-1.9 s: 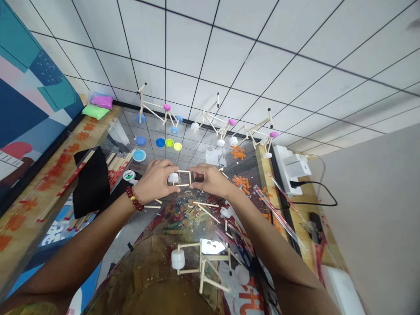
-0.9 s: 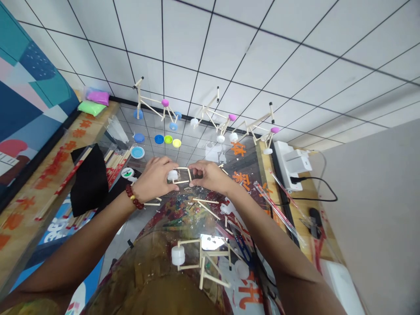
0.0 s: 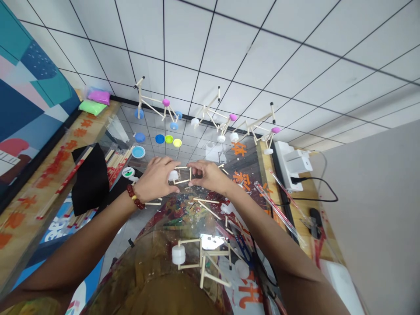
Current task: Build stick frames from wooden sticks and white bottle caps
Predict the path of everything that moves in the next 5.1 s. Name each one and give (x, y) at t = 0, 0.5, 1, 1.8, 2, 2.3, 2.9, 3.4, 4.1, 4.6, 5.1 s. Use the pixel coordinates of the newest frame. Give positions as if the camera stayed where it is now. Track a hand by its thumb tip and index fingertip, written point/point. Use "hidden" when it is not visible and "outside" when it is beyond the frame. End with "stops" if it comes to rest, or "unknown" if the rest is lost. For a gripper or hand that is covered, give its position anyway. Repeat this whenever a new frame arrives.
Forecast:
wooden stick frame with white bottle cap: (180, 175) (178, 174) (174, 174) (177, 182) (177, 183) (177, 184) (177, 185) (178, 186) (177, 189) (176, 189) (181, 178)
short wooden stick: (190, 174) (190, 174) (193, 171) (190, 172) (189, 175) (187, 179) (187, 181) (187, 182) (186, 185) (185, 185) (186, 169)
left hand: (178, 189)/(182, 166) (178, 184)/(178, 166) (183, 168)/(178, 173) (185, 172)/(187, 178) (185, 172)/(184, 180) (184, 172)/(184, 180) (184, 174)/(185, 181) (185, 175)/(187, 181) (187, 178)/(188, 182) (187, 180)/(186, 183) (182, 165)/(183, 170)
right hand: (189, 184)/(184, 169) (191, 174)/(195, 175) (196, 172)/(196, 174) (187, 176)/(192, 175) (185, 181)/(190, 180) (184, 187)/(188, 184) (183, 186)/(189, 184) (181, 191)/(188, 187) (183, 193)/(188, 189) (180, 193)/(187, 189) (186, 181)/(190, 184)

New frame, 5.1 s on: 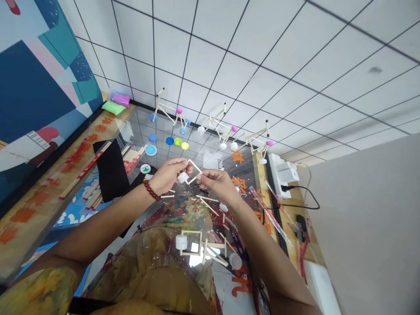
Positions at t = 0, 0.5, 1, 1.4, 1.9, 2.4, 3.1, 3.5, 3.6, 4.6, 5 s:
wooden stick frame with white bottle cap: (190, 173) (197, 171) (200, 175) (211, 187) (213, 196) (211, 188) (210, 187) (210, 185) (214, 188) (214, 199) (213, 197)
short wooden stick: (196, 166) (201, 163) (205, 166) (223, 184) (226, 196) (223, 185) (221, 182) (222, 179) (225, 184) (227, 196) (226, 194)
left hand: (193, 163)/(193, 167) (199, 171)/(198, 166) (202, 185)/(199, 171) (209, 197)/(205, 179) (214, 205)/(209, 186) (209, 195)/(204, 185) (208, 194)/(201, 184) (206, 191)/(196, 184) (209, 196)/(200, 185) (214, 208)/(203, 194) (211, 203)/(201, 192)
right hand: (195, 176)/(197, 180) (205, 170)/(204, 174) (216, 174)/(212, 178) (227, 182)/(220, 180) (225, 184)/(221, 186) (226, 193)/(222, 195) (233, 191)/(227, 191) (243, 197)/(236, 195) (233, 197)/(227, 198) (224, 184)/(220, 186) (227, 185)/(224, 183)

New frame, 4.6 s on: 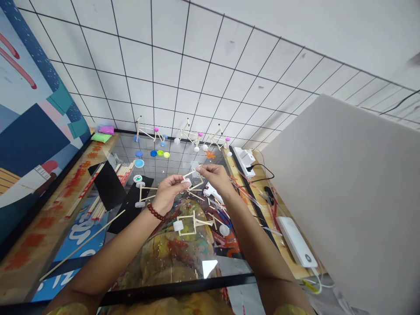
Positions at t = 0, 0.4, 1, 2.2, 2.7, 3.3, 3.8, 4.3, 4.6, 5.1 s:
wooden stick frame with white bottle cap: (192, 180) (192, 180) (180, 171) (180, 169) (181, 171) (182, 170) (182, 173) stops
short wooden stick: (200, 176) (200, 175) (186, 165) (187, 164) (187, 166) (188, 165) hidden hidden hidden hidden
white hot glue gun: (212, 192) (212, 192) (211, 189) (222, 173) (215, 177) (217, 177) (210, 172) (205, 168) (205, 169) (206, 173)
left hand: (191, 183)/(185, 180) (190, 182)/(183, 180) (176, 173)/(172, 171) (177, 174)/(171, 170) (179, 175)/(172, 172) (178, 173)/(173, 171) (177, 174)/(180, 175) stops
right hand: (195, 168)/(196, 173) (198, 168)/(198, 171) (216, 196)/(216, 191) (219, 181)/(214, 176) (213, 184)/(209, 177) (214, 184)/(210, 177) (206, 181)/(200, 176) (202, 175)/(198, 167) (201, 178)/(197, 169) (202, 180)/(198, 174)

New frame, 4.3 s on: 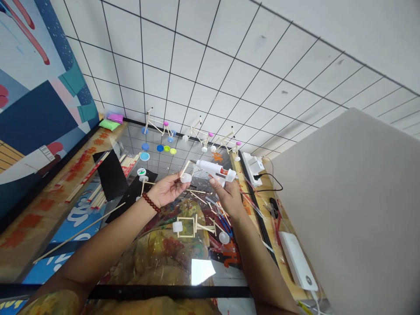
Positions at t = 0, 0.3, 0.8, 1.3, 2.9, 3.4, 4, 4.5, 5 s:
wooden stick frame with white bottle cap: (187, 172) (187, 173) (189, 174) (184, 164) (189, 171) (195, 179) (196, 179) (189, 172) (189, 168)
short wooden stick: hidden hidden hidden (195, 160) hidden (203, 177) (202, 177) (200, 169) (197, 162)
white hot glue gun: (216, 171) (216, 173) (216, 176) (222, 179) (222, 180) (228, 177) stops
left hand: (183, 172)/(185, 173) (183, 173)/(186, 173) (186, 173)/(185, 175) (184, 172)/(172, 165) (187, 178)/(183, 170) (188, 188)/(190, 189) (186, 186)/(192, 190) (188, 179)/(181, 174) (187, 174)/(177, 171)
right hand: (210, 179)/(206, 168) (209, 181)/(206, 171) (210, 183)/(206, 176) (216, 186)/(214, 179) (215, 187)/(215, 181) (223, 183)/(216, 176) (221, 184)/(216, 177) (223, 184)/(217, 174) (224, 184)/(219, 175)

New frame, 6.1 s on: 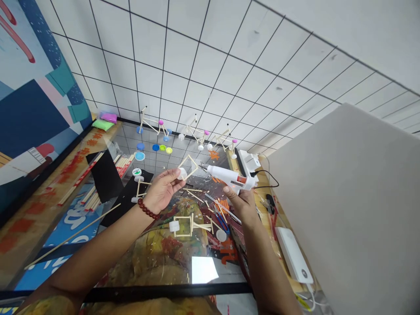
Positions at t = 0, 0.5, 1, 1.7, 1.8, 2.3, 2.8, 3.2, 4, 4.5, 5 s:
wooden stick frame with white bottle cap: (187, 168) (187, 169) (187, 171) (187, 171) (187, 171) (188, 173) (191, 176) (189, 174) (188, 177) (193, 182) (187, 176)
short wooden stick: (193, 161) (195, 165) (197, 170) (198, 170) (198, 170) (198, 173) (200, 175) (197, 174) (200, 179) (202, 182) (195, 180)
left hand: (181, 171)/(179, 172) (181, 171)/(176, 170) (184, 175)/(177, 167) (184, 173)/(178, 166) (184, 173)/(178, 166) (185, 174)/(179, 167) (187, 174)/(183, 171) (185, 173)/(182, 172) (186, 177)/(189, 182) (187, 177)/(185, 174) (186, 175)/(178, 166)

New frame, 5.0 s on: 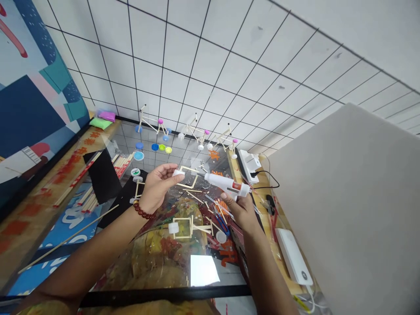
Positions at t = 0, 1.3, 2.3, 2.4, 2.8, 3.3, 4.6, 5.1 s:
wooden stick frame with white bottle cap: (186, 178) (185, 178) (186, 179) (186, 179) (188, 179) (188, 177) (188, 176) (178, 163)
short wooden stick: (195, 181) (193, 182) (193, 183) (194, 183) (197, 183) (198, 180) (198, 178) (187, 160)
white hot glue gun: (226, 186) (227, 187) (222, 190) (223, 191) (227, 186) (231, 184) (231, 185) (217, 179)
left hand: (186, 176)/(178, 167) (183, 174)/(174, 166) (184, 175)/(175, 165) (184, 174)/(176, 167) (183, 173)/(177, 169) (182, 173)/(177, 168) (182, 174)/(176, 167) (169, 165)/(167, 161)
right hand: (221, 192)/(217, 184) (221, 195)/(219, 191) (218, 198)/(224, 202) (217, 198)/(223, 201) (220, 193)/(217, 186) (224, 191)/(219, 185) (223, 193)/(220, 183) (216, 187)/(213, 185)

